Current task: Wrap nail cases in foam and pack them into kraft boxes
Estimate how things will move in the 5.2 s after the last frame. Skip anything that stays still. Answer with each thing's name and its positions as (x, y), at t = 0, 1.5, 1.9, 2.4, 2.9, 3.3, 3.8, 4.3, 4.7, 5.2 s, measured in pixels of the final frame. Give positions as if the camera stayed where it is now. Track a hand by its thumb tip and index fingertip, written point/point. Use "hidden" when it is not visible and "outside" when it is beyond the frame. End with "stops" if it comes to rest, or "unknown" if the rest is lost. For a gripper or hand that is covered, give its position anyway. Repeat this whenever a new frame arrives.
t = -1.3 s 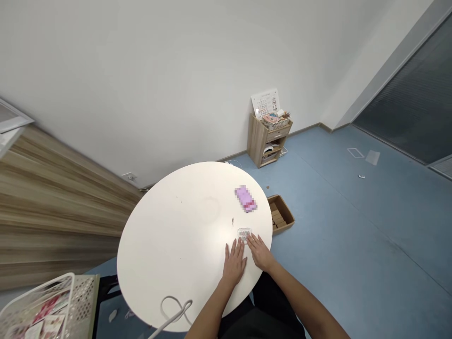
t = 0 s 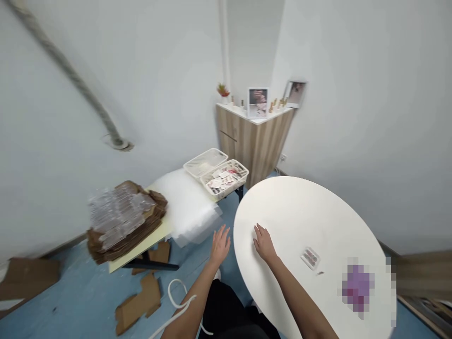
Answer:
clear case with press-on nails: (310, 257) (310, 257) (310, 257) (310, 257) (310, 257) (310, 257) (308, 251) (287, 239) (274, 242) (279, 244)
white foam sheet: (184, 202) (184, 202) (194, 198) (275, 223) (277, 240) (276, 234) stops
left hand: (227, 237)/(230, 228) (173, 214)/(171, 199) (182, 203)/(181, 191) (272, 211)/(273, 213) (276, 210)/(275, 214) (265, 237)/(272, 226) unknown
right hand: (257, 239)/(253, 226) (192, 207)/(182, 199) (208, 203)/(202, 197) (320, 228)/(318, 228) (284, 243)/(290, 231) (267, 250)/(275, 237) (301, 257)/(310, 243) (283, 247)/(289, 233) (269, 251)/(275, 235) (275, 277)/(274, 266)

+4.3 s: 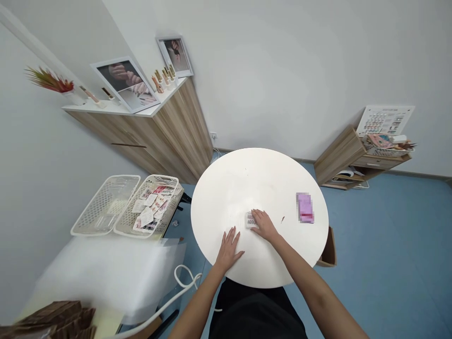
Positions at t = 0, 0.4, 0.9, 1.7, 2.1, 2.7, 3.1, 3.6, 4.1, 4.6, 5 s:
clear case with press-on nails: (251, 219) (243, 229) (247, 231) (247, 231) hidden hidden hidden hidden hidden hidden hidden
white foam sheet: (244, 218) (244, 218) (244, 219) (244, 220) (243, 222) (245, 223) (246, 221) (246, 223) (246, 233) (245, 223) (245, 222)
left hand: (243, 249)/(241, 232) (237, 260)/(241, 249) (240, 253)/(243, 255) (239, 234)/(245, 225) (238, 237)/(245, 224) (240, 232)/(242, 228) (241, 222)/(242, 218) (241, 236)/(245, 222) (242, 244)/(246, 233) (239, 224)/(241, 222) (237, 221)/(241, 218)
right hand: (252, 227)/(251, 211) (244, 238)/(242, 221) (259, 256)/(254, 248) (256, 222)/(257, 224) (249, 234)/(246, 224) (251, 232)/(248, 231) (251, 224)/(249, 219) (251, 235)/(248, 222) (253, 242)/(248, 234) (251, 225)/(250, 222) (251, 220)/(251, 216)

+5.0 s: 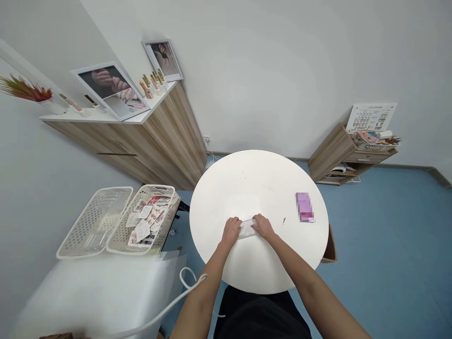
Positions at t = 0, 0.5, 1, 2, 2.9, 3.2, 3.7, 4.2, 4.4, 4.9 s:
white foam sheet: (246, 227) (248, 227) (247, 227) (243, 222) (242, 222) (250, 217) (268, 227) (269, 226) (269, 224) (271, 216)
left hand: (239, 226)/(243, 223) (245, 236)/(246, 223) (244, 227)/(243, 231) (243, 239)/(249, 225) (231, 226)/(232, 225) (246, 225)/(246, 227) (262, 240)/(266, 237) (259, 244)/(271, 234) (259, 239)/(271, 230) (268, 220)/(268, 218)
right hand: (253, 224)/(252, 220) (252, 237)/(250, 222) (252, 226)/(253, 225) (257, 225)/(255, 221) (246, 245)/(247, 226) (248, 246)/(248, 226) (263, 257)/(262, 236) (271, 253)/(267, 237) (270, 246)/(264, 234) (270, 221)/(268, 217)

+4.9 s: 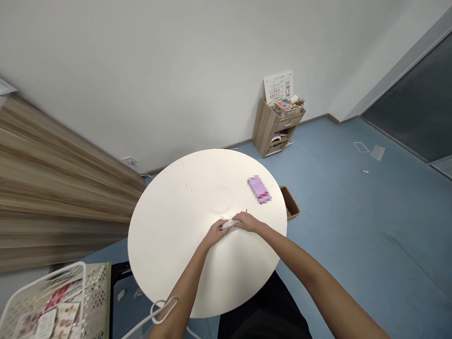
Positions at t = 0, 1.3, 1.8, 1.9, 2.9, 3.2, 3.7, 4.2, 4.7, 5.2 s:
left hand: (230, 227)/(231, 223) (170, 310)/(170, 297) outside outside unknown
right hand: (234, 226)/(231, 223) (203, 248)/(197, 241) outside outside outside unknown

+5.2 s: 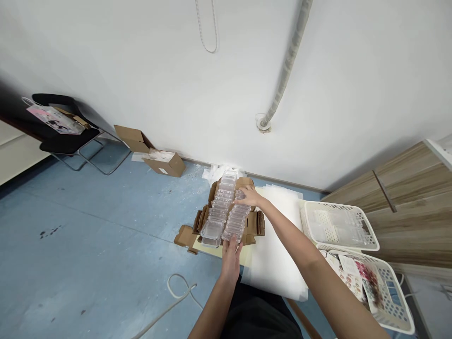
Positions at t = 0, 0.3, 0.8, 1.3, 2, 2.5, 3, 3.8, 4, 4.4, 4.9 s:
long stack of clear plastic cases: (237, 218) (237, 217) (283, 201) (335, 215) (335, 219) (335, 219) (335, 219) (335, 219) (335, 219) hidden hidden
medium stack of clear plastic cases: (225, 193) (225, 193) (225, 193) (225, 193) (225, 193) (224, 194) (224, 195) (250, 194) (278, 198) (343, 224) (344, 223)
left hand: (233, 235)/(231, 229) (236, 235)/(231, 229) (278, 224)/(272, 212) (327, 215)/(319, 206) (307, 214)/(306, 201) (219, 229)/(207, 216) (227, 209)/(212, 198) (243, 208)/(239, 191) (267, 212)/(267, 195) (323, 235)/(329, 218) (323, 235)/(330, 216)
right hand: (233, 203)/(238, 190) (239, 209)/(241, 189) (288, 197)/(297, 175) (344, 213)/(359, 212) (332, 204)/(347, 199) (237, 178)/(242, 170) (223, 174)/(228, 175) (251, 191)/(258, 181) (280, 196)/(288, 187) (345, 227)/(352, 227) (346, 227)/(357, 229)

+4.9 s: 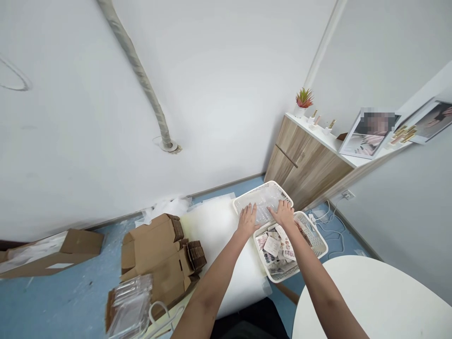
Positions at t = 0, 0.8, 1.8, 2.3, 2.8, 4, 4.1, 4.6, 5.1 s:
medium stack of clear plastic cases: (264, 206) (243, 230) (243, 230) hidden hidden hidden hidden hidden hidden
short stack of clear plastic cases: (131, 305) (129, 316) (129, 302) (235, 216) (258, 212) hidden hidden hidden hidden
flat kraft box blank: (157, 259) (157, 259) (157, 259) (157, 259) (157, 259) (157, 270) (155, 271) (143, 280) outside
left hand: (258, 225)/(256, 205) outside/(111, 337) (119, 322)/(117, 292) (204, 265)/(200, 243) (233, 248)/(235, 232) (146, 318)/(148, 303) (139, 317)/(142, 317) outside/(131, 319) outside
right hand: (270, 206)/(278, 202) (132, 296)/(134, 276) (132, 332)/(118, 286) (227, 227)/(242, 201) (251, 202)/(265, 186) (169, 299)/(165, 291) (171, 295)/(166, 288) (165, 297)/(152, 287) outside

